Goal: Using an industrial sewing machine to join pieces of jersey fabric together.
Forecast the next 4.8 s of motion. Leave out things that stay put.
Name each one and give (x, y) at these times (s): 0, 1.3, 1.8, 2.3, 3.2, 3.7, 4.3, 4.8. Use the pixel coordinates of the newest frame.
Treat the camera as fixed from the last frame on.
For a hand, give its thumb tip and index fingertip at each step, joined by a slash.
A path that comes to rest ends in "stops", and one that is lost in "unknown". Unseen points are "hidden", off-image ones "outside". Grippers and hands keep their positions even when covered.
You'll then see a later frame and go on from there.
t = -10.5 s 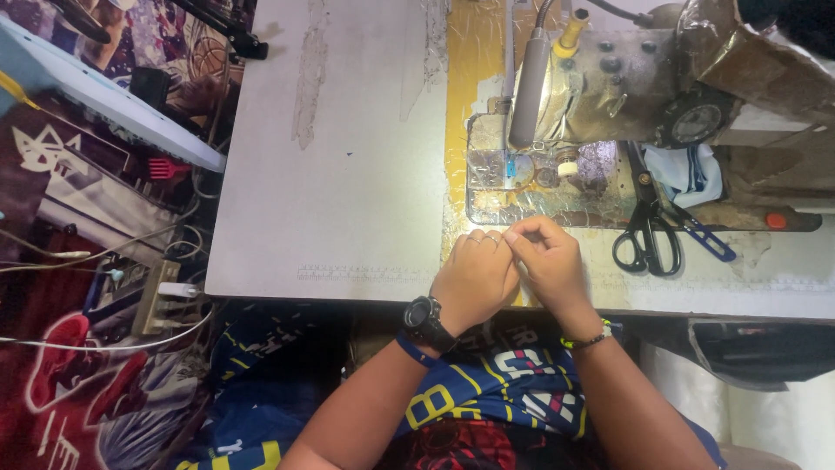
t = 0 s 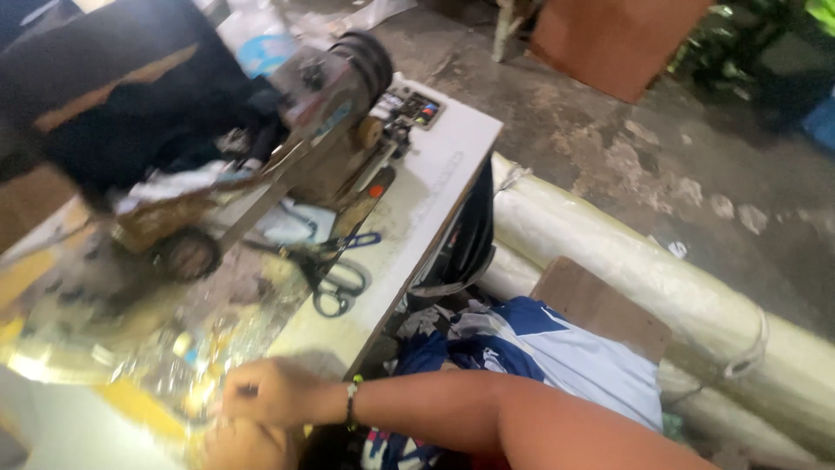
left hand: (264, 407)/(250, 433) (89, 398)/(80, 389) outside outside outside outside outside outside
right hand: (223, 405)/(232, 409) (229, 374)/(234, 385) (272, 353)/(258, 358) (257, 343)/(271, 345) (236, 403)/(240, 415) outside (429, 336)/(420, 338) (356, 409)/(364, 391)

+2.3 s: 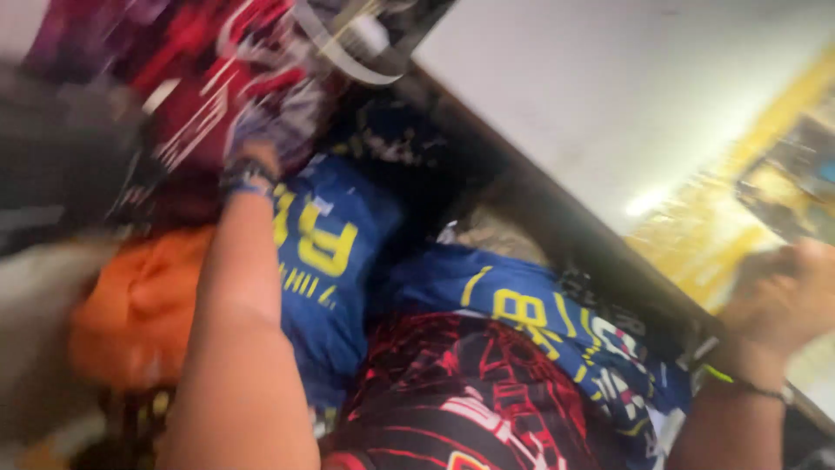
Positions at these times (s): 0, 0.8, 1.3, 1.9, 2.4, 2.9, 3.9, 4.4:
blue jersey back panel with large yellow 19 and name: (320, 255) (326, 244) (552, 323) (588, 182) (654, 116) (686, 89) (620, 81) (646, 107)
left hand: (266, 148)/(270, 153) (234, 164)/(236, 164) (534, 377)/(560, 315) (377, 56)/(417, 20) (639, 90)/(663, 25) (805, 29)/outside (617, 84)/(636, 7) (769, 51)/(759, 49)
right hand: (795, 241)/(800, 262) (782, 243)/(769, 249) (636, 364)/(647, 372) outside (717, 361)/(742, 378) (674, 244)/(686, 233) (783, 294)/(794, 286) (727, 294)/(726, 289)

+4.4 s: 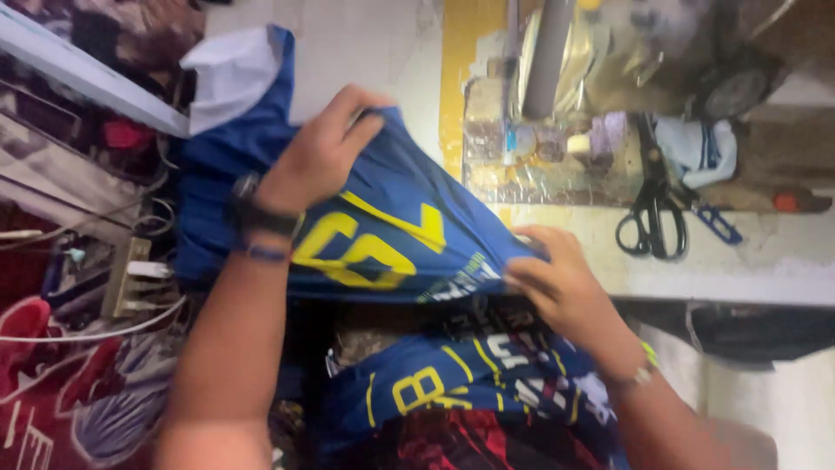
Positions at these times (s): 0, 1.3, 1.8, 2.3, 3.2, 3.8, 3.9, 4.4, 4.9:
blue jersey back panel with large yellow 19 and name: (339, 209) (346, 158) (370, 142) (375, 237) stops
blue jersey front panel with circled yellow 8: (463, 376) (463, 376) (463, 376) (463, 376) (448, 345) (457, 386) (457, 383) (462, 407) (445, 368)
left hand: (374, 127)/(372, 126) (483, 109)/(480, 75) unknown
right hand: (515, 279)/(510, 276) (501, 287)/(493, 264) (496, 277)/(497, 241) (565, 275)/(565, 266) (543, 398)/(542, 392) (530, 400)/(533, 384) (530, 379)/(534, 377) (527, 379)/(530, 377) (542, 372)/(538, 356)

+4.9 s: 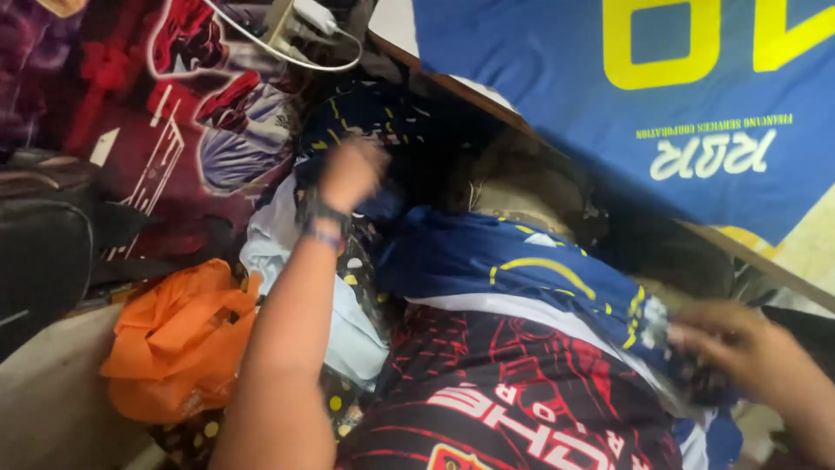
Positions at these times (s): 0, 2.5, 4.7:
blue jersey front panel with circled yellow 8: (548, 281) outside outside
blue jersey front panel with circled yellow 19 and white reverse: (365, 137) (509, 347) (710, 93)
left hand: (382, 158)/(384, 170) (394, 302)/(447, 295) outside

